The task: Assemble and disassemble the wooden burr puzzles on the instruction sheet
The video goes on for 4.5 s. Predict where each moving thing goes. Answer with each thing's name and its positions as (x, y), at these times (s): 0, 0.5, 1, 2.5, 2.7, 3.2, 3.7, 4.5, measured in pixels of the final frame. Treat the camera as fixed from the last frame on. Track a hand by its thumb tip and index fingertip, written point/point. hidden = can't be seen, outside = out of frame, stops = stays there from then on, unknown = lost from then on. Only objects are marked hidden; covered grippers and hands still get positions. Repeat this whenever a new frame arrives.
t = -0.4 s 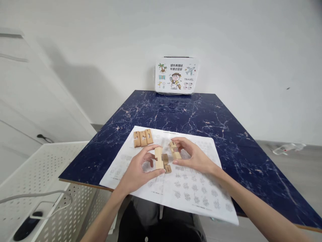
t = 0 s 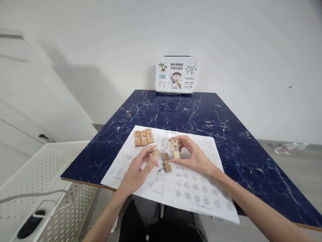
notched wooden puzzle piece: (155, 157) (156, 152) (162, 154) hidden (161, 160) (160, 160) (165, 164) (165, 167)
notched wooden puzzle piece: (175, 149) (178, 147) (175, 151) hidden (166, 160) (166, 162) (171, 166) (174, 175)
left hand: (156, 157)/(157, 148) (159, 145)/(164, 158) (166, 156)/(166, 162) (166, 161)/(161, 169) (164, 159)/(163, 169) (164, 159)/(161, 169) (168, 164)/(164, 175) (169, 169)/(161, 183)
right hand: (171, 161)/(172, 141) (173, 155)/(174, 138) (170, 164)/(171, 141) (169, 159)/(162, 161) (165, 170)/(155, 154) (165, 169)/(156, 155) (168, 174)/(161, 159) (168, 186)/(166, 163)

